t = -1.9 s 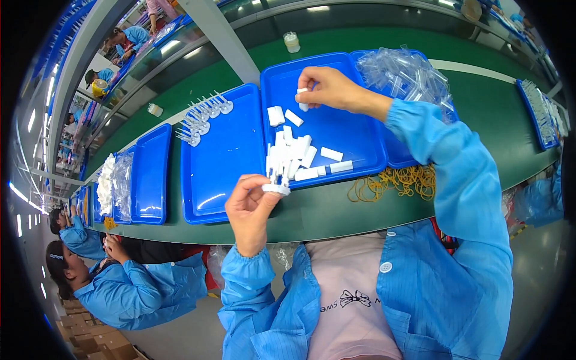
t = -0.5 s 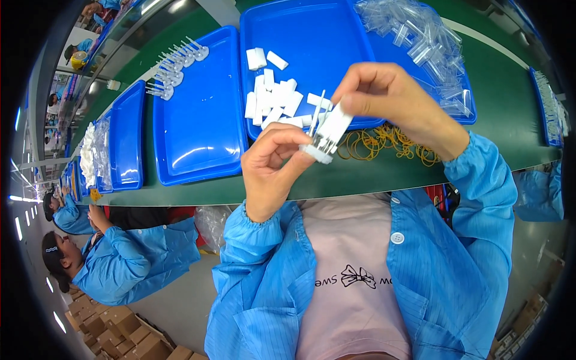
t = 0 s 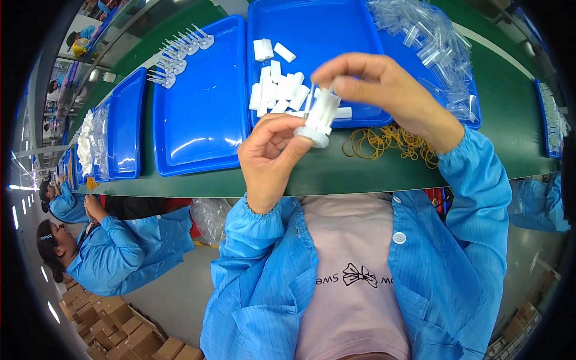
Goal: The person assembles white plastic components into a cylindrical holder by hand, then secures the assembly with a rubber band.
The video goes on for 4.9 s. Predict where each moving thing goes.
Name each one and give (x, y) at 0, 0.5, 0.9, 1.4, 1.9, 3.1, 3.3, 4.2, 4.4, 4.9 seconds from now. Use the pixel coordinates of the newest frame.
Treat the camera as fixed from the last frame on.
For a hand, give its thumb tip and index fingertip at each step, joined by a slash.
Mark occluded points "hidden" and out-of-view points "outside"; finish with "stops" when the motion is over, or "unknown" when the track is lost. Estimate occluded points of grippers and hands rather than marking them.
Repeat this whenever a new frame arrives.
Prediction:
white pronged round holder: (311, 136) (279, 131) (306, 132) (315, 134) (293, 139) (289, 153) (291, 144) (275, 135) (285, 138) (306, 147)
white rectangular block: (323, 112) (287, 107) (323, 113) (337, 124) (304, 121) (307, 136) (314, 130) (288, 116) (299, 119) (322, 125)
white rectangular block: (326, 83) (323, 75) (333, 77) (326, 117) (295, 118) (298, 130) hidden hidden hidden hidden
white rectangular block: (291, 85) (291, 85) (291, 85) (291, 85) (290, 86) (309, 103) (306, 119) (280, 113) (292, 114) hidden
white rectangular block: (284, 52) (284, 52) (284, 52) (284, 52) (284, 52) (284, 52) (284, 52) (288, 48) (304, 48) (316, 89)
left hand: (309, 140)/(297, 117) (271, 132)/(261, 115) (299, 132)/(298, 116) (315, 132)/(299, 98) (289, 143)/(284, 129) (289, 153)/(289, 137) (296, 149)/(279, 114) (272, 137)/(266, 122) (277, 138)/(272, 122) (296, 145)/(298, 131)
right hand: (336, 92)/(324, 92) (326, 78)/(326, 73) (333, 65)/(326, 74) (323, 102)/(328, 105) (304, 80)/(291, 73) (317, 92)/(315, 93) (313, 108)/(313, 108) (291, 49)/(293, 42) (305, 36)/(303, 44) (312, 69)/(313, 75)

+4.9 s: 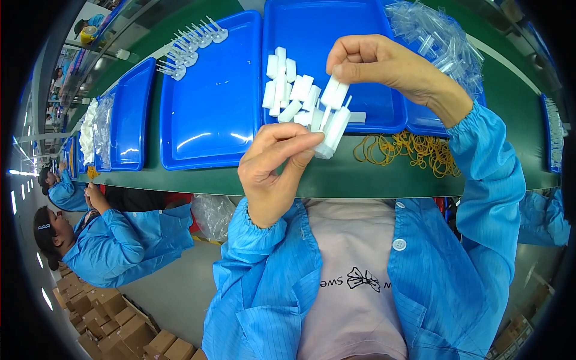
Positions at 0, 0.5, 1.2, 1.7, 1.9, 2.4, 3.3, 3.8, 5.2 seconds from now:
white pronged round holder: (321, 150) (316, 148) (330, 154) (340, 159) (343, 163) (345, 156) (322, 134) (340, 136) (336, 153)
white rectangular block: (335, 93) (328, 126) (342, 132) (357, 139) (363, 144) hidden hidden hidden hidden
white rectangular block: (356, 117) (356, 117) (355, 80) (352, 109) (349, 135) (356, 131) hidden hidden hidden
clear plastic sleeve: hidden hidden hidden hidden hidden hidden hidden (386, 107) (376, 148)
left hand: (311, 148)/(314, 134) (311, 150)/(302, 128) (316, 156)/(320, 141) (327, 164)/(336, 148) (329, 167)/(335, 152) (333, 163)/(321, 127) (307, 128)/(314, 104) (350, 149)/(327, 104) (349, 159)/(341, 138)
right hand: (333, 72)/(332, 78) (337, 112)/(335, 112) (355, 69)/(352, 74) (348, 90)/(349, 94) (344, 122)/(348, 121) (363, 134)/(341, 111) (433, 85)/(423, 65) (388, 122)/(386, 78) (386, 157)/(393, 136)

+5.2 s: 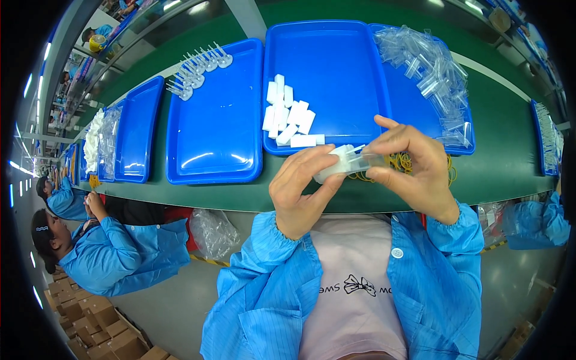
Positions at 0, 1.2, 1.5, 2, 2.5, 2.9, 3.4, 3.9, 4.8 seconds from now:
white pronged round holder: (328, 169) (344, 162) (355, 165) (371, 189) (370, 179) (373, 178) (360, 179) (305, 176) (311, 172)
clear plastic sleeve: (362, 162) (364, 156) (378, 154) (375, 172) (371, 162) (373, 164) (357, 168) (303, 161) (311, 160)
left hand: (340, 174)/(331, 155) (348, 168)/(345, 128) (364, 167)/(347, 117) (357, 158)/(374, 163) (351, 142)/(381, 148) (354, 149)/(377, 153) (363, 174)/(360, 152) (289, 171)/(303, 145) (285, 163)/(305, 140)
right hand: (370, 170)/(376, 151) (373, 164)/(374, 143) (390, 157)/(392, 136) (370, 203)/(391, 137) (367, 188)/(383, 133) (372, 186)/(383, 141) (359, 191)/(362, 150) (399, 37)/(398, 21) (425, 73)/(416, 65)

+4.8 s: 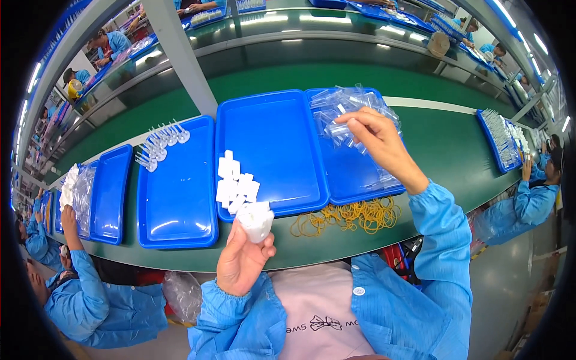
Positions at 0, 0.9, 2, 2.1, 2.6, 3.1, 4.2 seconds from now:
white pronged round holder: (257, 231) (269, 219) (275, 221) (274, 222) (273, 223) (279, 213) (303, 206)
clear plastic sleeve: (256, 221) (290, 220) hidden hidden hidden hidden hidden
clear plastic sleeve: (340, 129) (336, 193) (332, 206) (330, 209) (318, 221) (333, 205) (324, 201)
left hand: (234, 226)/(250, 205) (291, 230)/(280, 199) (302, 234)/(289, 208) (300, 234)/(289, 209) (289, 232)/(286, 209) (298, 231)/(272, 189) (307, 217)/(293, 191)
right hand: (348, 129)/(340, 123) (341, 197)/(339, 170) (336, 208)/(336, 193) (334, 212)/(333, 195) (326, 237)/(331, 210) (333, 218)/(336, 197) (330, 204)/(334, 187)

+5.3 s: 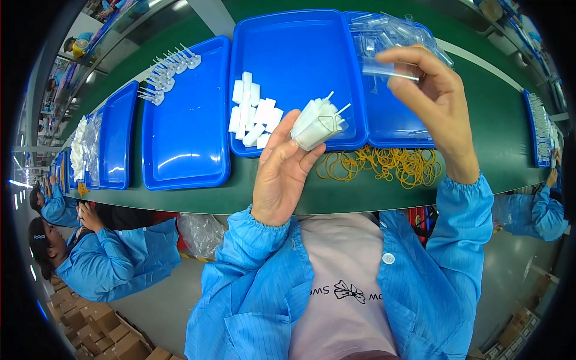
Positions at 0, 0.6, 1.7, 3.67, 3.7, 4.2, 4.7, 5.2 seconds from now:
white pronged round holder: (304, 138) (296, 142) (296, 147) (291, 143) (293, 143) (285, 149) (286, 158) (290, 170)
clear plastic sleeve: (320, 130) (326, 147) (330, 150) hidden hidden hidden hidden hidden
clear plastic sleeve: (390, 69) (365, 109) (357, 125) (308, 130) (310, 131) (301, 133) (316, 157) (324, 172)
clear plastic sleeve: hidden hidden hidden hidden hidden (375, 85) (384, 91) (384, 137)
left hand: (292, 139)/(296, 112) (307, 151)/(295, 121) (313, 155)/(305, 131) (280, 142)/(282, 110) (279, 144)/(289, 113) (276, 140)/(277, 112) (304, 168)/(283, 135) (308, 189)/(287, 145)
right hand: (394, 81)/(382, 64) (379, 114)/(369, 93) (365, 135)/(358, 113) (367, 41)/(371, 31) (367, 41)/(373, 33) (378, 94)/(373, 81) (388, 103)/(385, 80) (381, 146)/(380, 127)

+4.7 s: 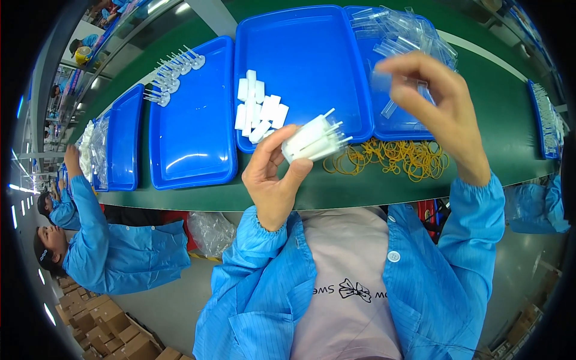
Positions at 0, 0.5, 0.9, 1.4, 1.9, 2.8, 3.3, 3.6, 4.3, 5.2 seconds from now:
white pronged round holder: (292, 151) (296, 162) (302, 160) (303, 167) (306, 176) (307, 184) (307, 188) (312, 194) (307, 187) (307, 178)
clear plastic sleeve: (322, 149) (331, 163) (338, 168) (337, 173) (340, 185) hidden hidden hidden hidden hidden
clear plastic sleeve: (387, 81) (389, 126) (379, 127) (393, 126) (369, 155) (371, 158) (372, 163) (373, 169) (360, 168) (365, 162)
left hand: (310, 160)/(289, 129) (315, 181)/(293, 138) (317, 177)/(298, 132) (297, 167)/(309, 133) (300, 168)/(322, 149) (326, 183)/(319, 162) (328, 187)/(320, 167) (331, 194)/(328, 176) (326, 182)/(323, 165) (327, 172)/(322, 157)
right hand: (391, 93)/(387, 70) (386, 135)/(385, 116) (385, 138)/(391, 89) (404, 145)/(419, 104) (378, 167)/(374, 150) (379, 172)/(375, 151) (381, 173)/(385, 142) (382, 175)/(384, 143) (380, 172)/(384, 145) (379, 166)/(382, 144)

